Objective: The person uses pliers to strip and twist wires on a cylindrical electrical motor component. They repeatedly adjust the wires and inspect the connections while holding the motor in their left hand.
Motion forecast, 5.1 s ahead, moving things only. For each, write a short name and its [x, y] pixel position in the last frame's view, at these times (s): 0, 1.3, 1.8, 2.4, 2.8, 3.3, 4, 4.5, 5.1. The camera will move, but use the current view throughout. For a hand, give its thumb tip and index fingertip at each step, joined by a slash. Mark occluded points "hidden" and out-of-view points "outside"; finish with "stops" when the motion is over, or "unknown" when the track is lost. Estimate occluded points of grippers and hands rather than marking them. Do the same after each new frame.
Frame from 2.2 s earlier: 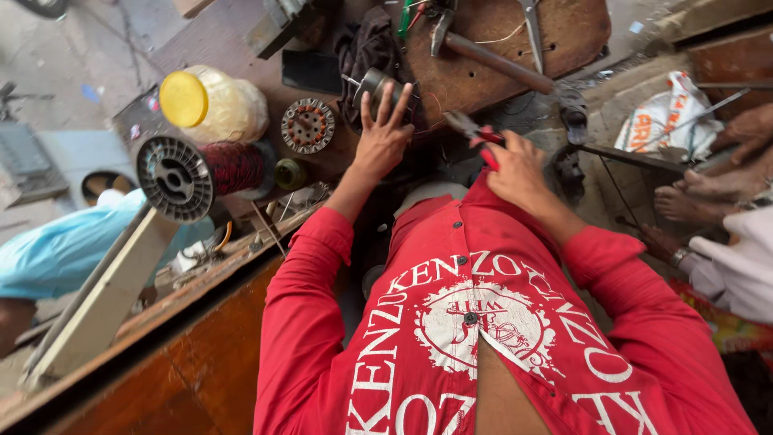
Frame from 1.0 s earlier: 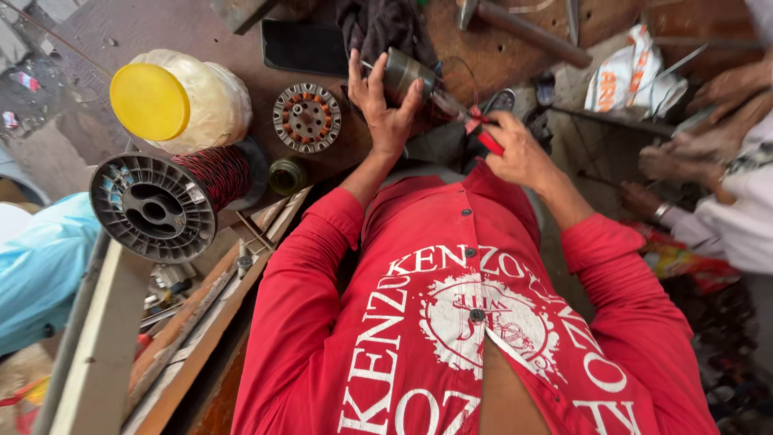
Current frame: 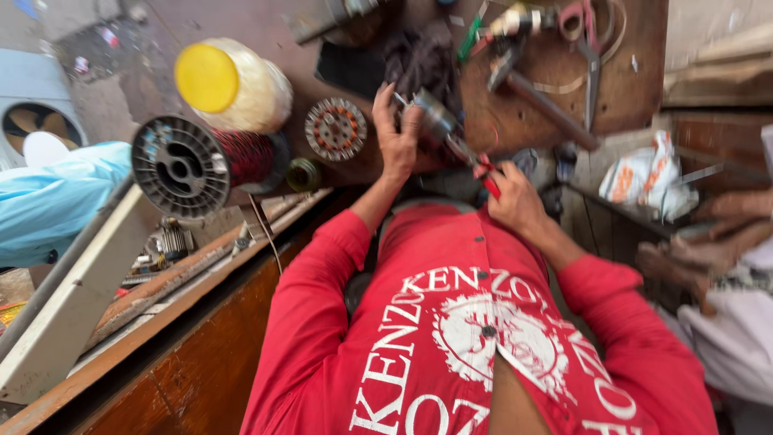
cylindrical metal motor with wires: [431, 116] [438, 113] [441, 102] stops
red-handled pliers: [478, 167] [494, 161] [462, 167] [457, 171] [463, 166] [462, 166] [473, 171] [476, 169] [482, 164]
left hand: [415, 105]/[396, 82] [402, 73]/[409, 73] [414, 59]/[415, 63] [414, 56]/[420, 62] [421, 55]/[430, 51] [411, 59]/[416, 56] [416, 59]/[424, 57] [416, 59]/[427, 58] [423, 54]/[430, 50]
right hand: [494, 191]/[481, 173] [503, 198]/[502, 171] [471, 202]/[474, 175] [474, 204]/[454, 192] [473, 192]/[470, 174] [473, 191]/[470, 172] [487, 215]/[462, 187] [498, 211]/[468, 193] [490, 196]/[490, 175]

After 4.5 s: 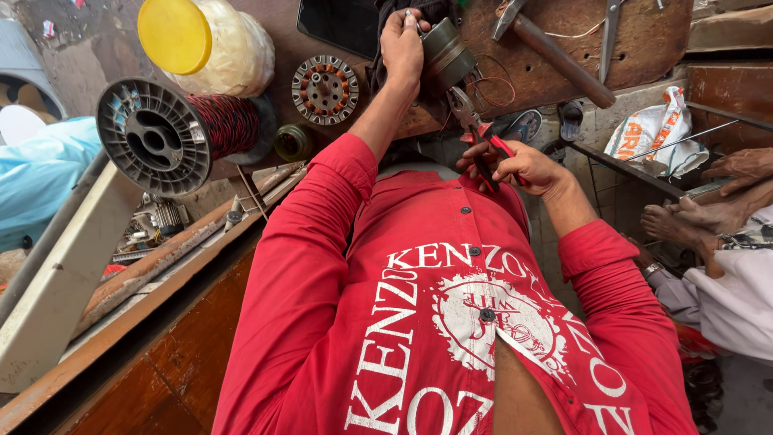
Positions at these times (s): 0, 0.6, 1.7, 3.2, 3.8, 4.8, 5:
cylindrical metal motor with wires: [444, 57] [446, 55] [409, 89] [414, 93] stops
left hand: [410, 3]/[422, 1] outside [368, 38]/[382, 42] [370, 41]/[386, 48] [372, 42]/[387, 48] [382, 40]/[389, 38] [379, 42]/[389, 41]
right hand: [502, 176]/[470, 157] [493, 159]/[493, 136] [491, 170]/[489, 136] [487, 180]/[459, 158] [491, 171]/[471, 161] [488, 168]/[472, 143] [490, 175]/[464, 156]

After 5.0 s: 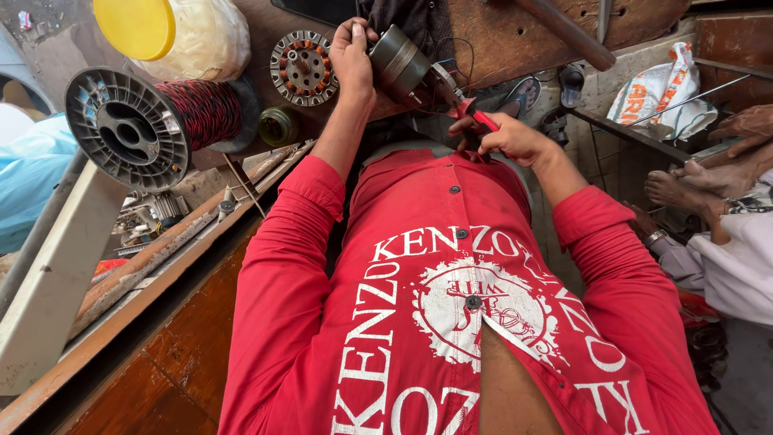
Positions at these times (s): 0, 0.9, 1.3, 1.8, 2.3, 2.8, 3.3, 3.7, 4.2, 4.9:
cylindrical metal motor with wires: [400, 64] [400, 57] [407, 57] [408, 78] [435, 81] [418, 93] [420, 104] [439, 96] [425, 109] [411, 147]
red-handled pliers: [463, 105] [468, 95] [497, 98] [544, 51] outside [432, 25] [436, 32] [460, 16] [541, 55] [497, 148]
left hand: [358, 11]/[368, 10] [361, 11]/[366, 8] [424, 93]/[369, 40] [383, 98]/[400, 41] [367, 61]/[460, 72] [409, 151]/[387, 136] outside [444, 148]/[400, 48] [431, 167]/[399, 65] [422, 197]/[392, 104]
right hand: [484, 150]/[456, 131] [480, 133]/[477, 107] [502, 134]/[494, 118] [512, 100]/[520, 84] [472, 90]/[487, 38] [445, 87]/[424, 34] [444, 94]/[430, 47] [476, 87]/[453, 35] [523, 115]/[534, 97] [524, 174]/[514, 148]

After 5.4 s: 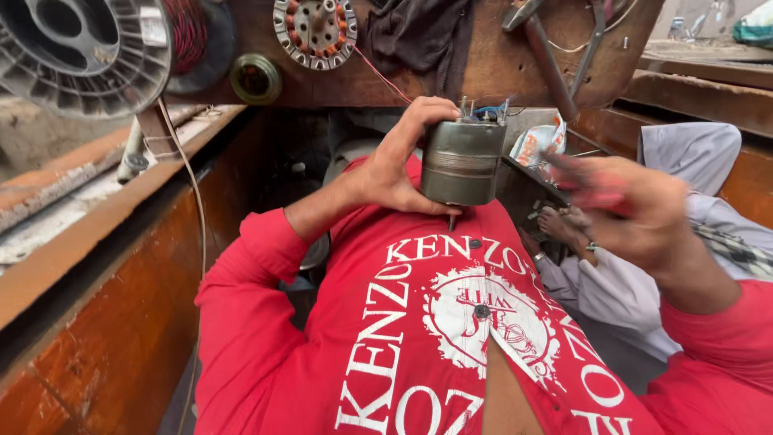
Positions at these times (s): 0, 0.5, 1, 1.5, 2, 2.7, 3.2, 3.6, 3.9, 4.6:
cylindrical metal motor with wires: [463, 162] [472, 149] [473, 147] [465, 144] [465, 138] [461, 56] [483, 60] [480, 58] [488, 64] [490, 61]
red-handled pliers: [586, 184] [607, 165] [603, 173] [560, 164] [531, 146] [503, 58] stops
left hand: [454, 211]/[457, 113] [459, 207]/[464, 98] [460, 199]/[474, 103] [459, 191]/[478, 98] [458, 180]/[471, 88] [480, 97]/[426, 29] [496, 107]/[440, 38] [492, 102]/[438, 35] [499, 106]/[453, 35] [497, 106]/[456, 32]
right hand: [565, 214]/[564, 184] [579, 192]/[571, 173] [583, 212]/[585, 185] [577, 188]/[565, 161] [565, 176]/[564, 156] [508, 111]/[526, 96] [493, 100]/[489, 97] [502, 123]/[526, 104] [489, 97]/[483, 93] [503, 106]/[514, 90]

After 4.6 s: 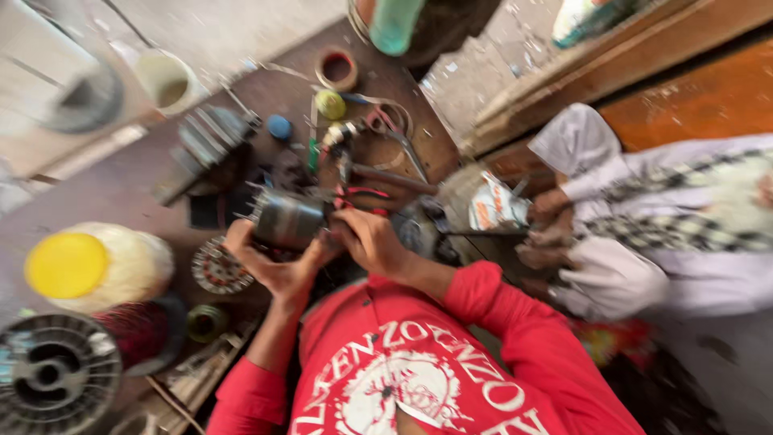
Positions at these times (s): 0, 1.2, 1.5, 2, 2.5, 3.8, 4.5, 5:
cylindrical metal motor with wires: [290, 221] [299, 226] [297, 224] [313, 224] [338, 234] [320, 252] [310, 263] [302, 251]
left hand: [323, 237]/[250, 225] [323, 238]/[258, 225] [324, 239]/[262, 224] [337, 247]/[280, 221] [343, 274]/[330, 211] [300, 255]/[330, 233] [289, 265]/[321, 236] [280, 252]/[299, 230]
right hand: [335, 232]/[334, 219] [333, 248]/[341, 230] [338, 229]/[340, 234] [354, 202]/[336, 194] [348, 248]/[327, 192] [373, 287]/[397, 234] [346, 241]/[347, 231] [339, 251]/[339, 237]

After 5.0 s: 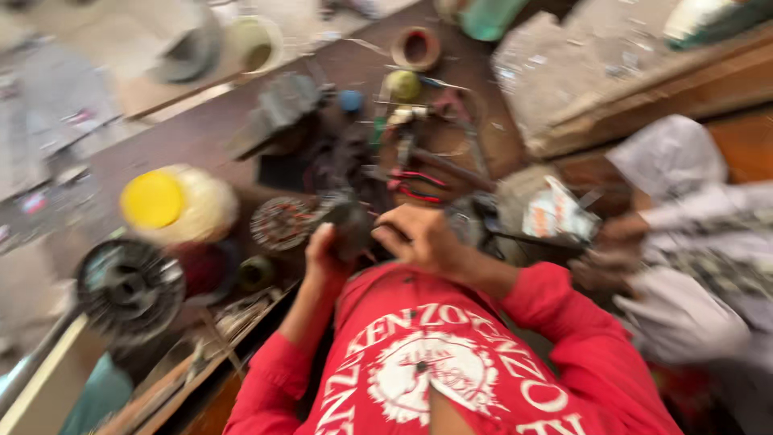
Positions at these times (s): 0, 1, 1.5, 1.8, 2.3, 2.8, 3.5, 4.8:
cylindrical metal motor with wires: [347, 227] [361, 172] [359, 178] [354, 187] [352, 212] [341, 243] [335, 262] [343, 252]
red-handled pliers: [405, 184] [405, 184] [405, 184] [405, 184] [398, 181] [416, 172] [410, 227] [418, 249]
left hand: [327, 224]/[348, 206] [342, 182]/[355, 152] [346, 198]/[354, 172] [337, 192]/[346, 185] [331, 216]/[343, 196] [348, 253]/[340, 221] [345, 292]/[348, 250] [350, 285]/[336, 236]
right hand: [381, 234]/[383, 221] [408, 188]/[397, 216] [398, 204]/[394, 218] [382, 219]/[391, 207] [403, 199]/[408, 179] [440, 196]/[440, 191] [445, 222]/[425, 205] [473, 251]/[444, 244]

